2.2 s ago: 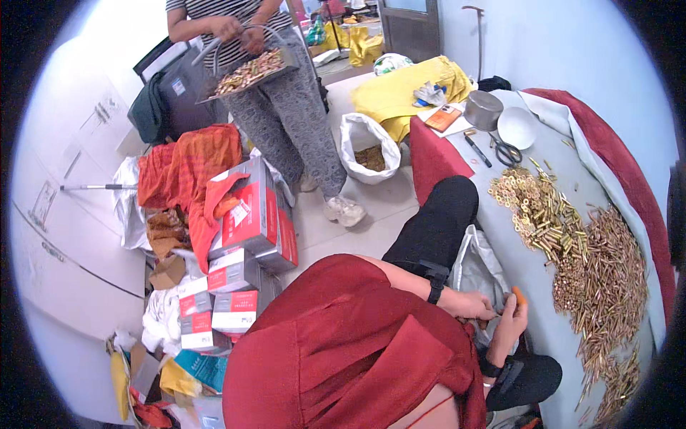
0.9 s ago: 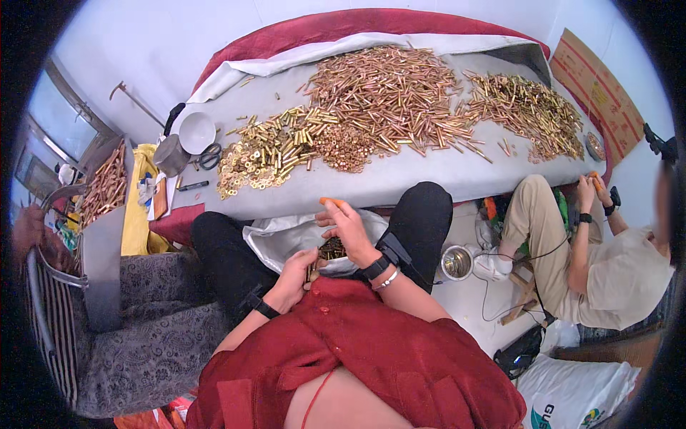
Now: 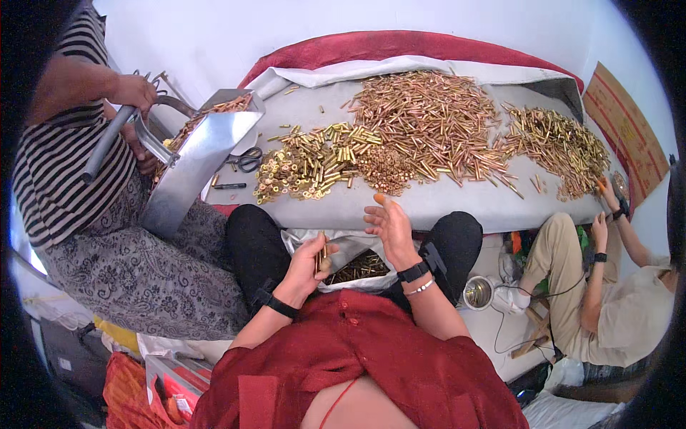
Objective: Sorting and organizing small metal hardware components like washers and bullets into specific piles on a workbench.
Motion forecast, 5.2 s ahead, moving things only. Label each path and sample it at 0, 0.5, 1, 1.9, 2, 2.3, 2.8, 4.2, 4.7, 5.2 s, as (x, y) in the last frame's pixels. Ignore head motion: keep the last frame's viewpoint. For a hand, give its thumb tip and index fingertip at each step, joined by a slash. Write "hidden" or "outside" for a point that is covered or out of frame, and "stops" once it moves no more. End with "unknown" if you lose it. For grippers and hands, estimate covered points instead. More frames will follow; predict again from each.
brass-colored anchor bolt: (320, 255) (268, 201) (277, 194) (305, 198) (305, 197) (309, 202) (317, 209) (314, 231) (317, 244) (309, 245)
left hand: (318, 233)/(326, 242) (256, 190)/(264, 187) (266, 185)/(273, 180) (294, 187)/(303, 188) (296, 188)/(305, 189) (301, 192)/(307, 194) (308, 196)/(315, 200) (307, 218)/(314, 224) (312, 233)/(316, 235) (304, 236)/(310, 236)
right hand: (386, 200)/(374, 199) (362, 161)/(341, 166) (359, 167)/(338, 162) (404, 165)/(379, 165) (405, 166)/(380, 166) (398, 169)/(375, 170) (381, 176)/(363, 175) (546, 232)/(503, 259) (567, 287)/(552, 333) (558, 313)/(515, 367)

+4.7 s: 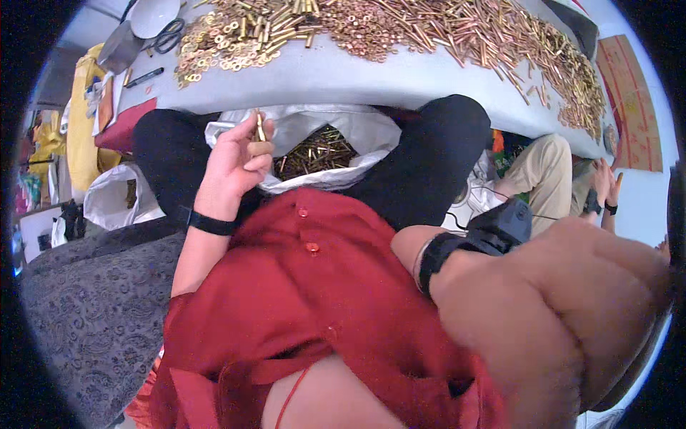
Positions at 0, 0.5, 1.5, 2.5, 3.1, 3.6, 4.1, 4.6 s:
brass-colored anchor bolt: (259, 128) (249, 130) (255, 110) (282, 55) (283, 60) (250, 41) (243, 43) (255, 53)
left hand: (253, 113)/(258, 114) (241, 118)/(250, 118) (247, 94)/(259, 96) (276, 54)/(286, 58) (278, 60)/(284, 62) (244, 42)/(254, 48) (239, 42)/(248, 50) (252, 51)/(261, 58)
right hand: (613, 291)/(587, 340) (617, 355)/(564, 401) (340, 56)/(322, 69) (327, 48)/(330, 35) (321, 46)/(330, 38) (302, 61)/(307, 44) (301, 57)/(302, 46) (288, 64)/(294, 57)

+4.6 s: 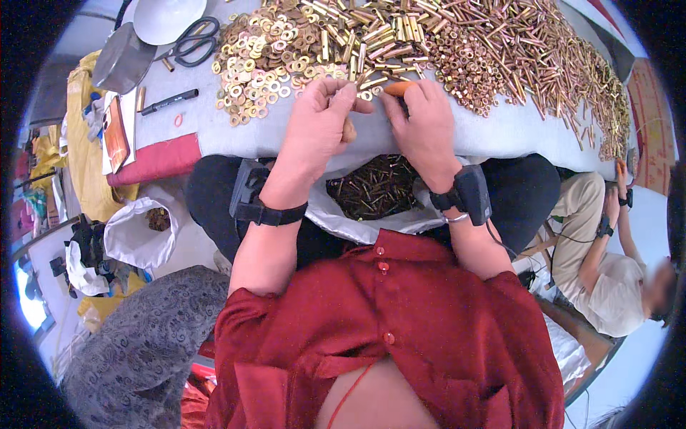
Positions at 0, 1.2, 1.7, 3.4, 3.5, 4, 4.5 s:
brass-colored anchor bolt: (353, 86) (395, 110) (376, 96) (399, 118) (399, 120) (414, 124) (414, 126)
small hex nut: hidden hidden (462, 97) (408, 116) (409, 117) (425, 122) (423, 124)
left hand: (352, 85)/(358, 91) (385, 107)/(386, 107) (374, 98)/(374, 100) (398, 121)/(394, 119) (398, 121)/(396, 120) (411, 129)/(408, 127) (413, 128)/(409, 121)
right hand: (386, 100)/(396, 95) (391, 137)/(400, 119) (470, 107)/(473, 97) (418, 114)/(414, 104) (417, 119)/(416, 108) (434, 129)/(428, 112) (438, 121)/(435, 113)

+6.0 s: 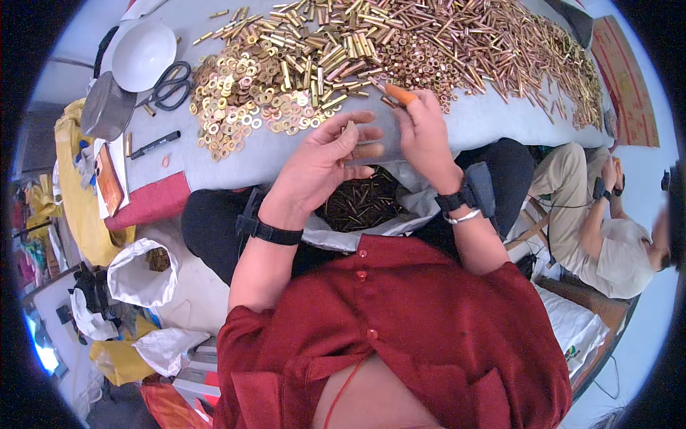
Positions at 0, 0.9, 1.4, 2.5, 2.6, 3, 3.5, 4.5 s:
brass-colored anchor bolt: (381, 89) (322, 113) (323, 111) (353, 124) (355, 127) (362, 134) (359, 121) hidden
small hex nut: hidden hidden hidden (371, 108) (362, 121) (369, 130) (364, 117) hidden
left hand: (352, 120)/(365, 119) (327, 119)/(331, 123) (326, 114)/(330, 117) (352, 126)/(350, 129) (354, 130)/(352, 133) (364, 138)/(358, 135) (355, 125)/(357, 125) (348, 129)/(360, 133)
right hand: (402, 112)/(395, 95) (349, 116)/(349, 106) (361, 120)/(367, 113) (373, 113)/(379, 108) (368, 122)/(372, 118) (377, 130)/(379, 123) (437, 103)/(382, 111) (378, 116)/(379, 104)

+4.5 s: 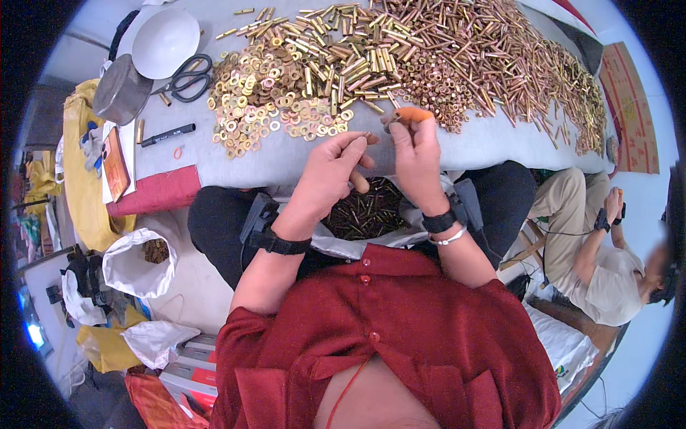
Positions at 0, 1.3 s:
brass-colored anchor bolt: (393, 119) (329, 126)
left hand: (365, 140)/(374, 145) (320, 113)/(328, 122)
right hand: (393, 130)/(395, 119) (354, 121)/(356, 113)

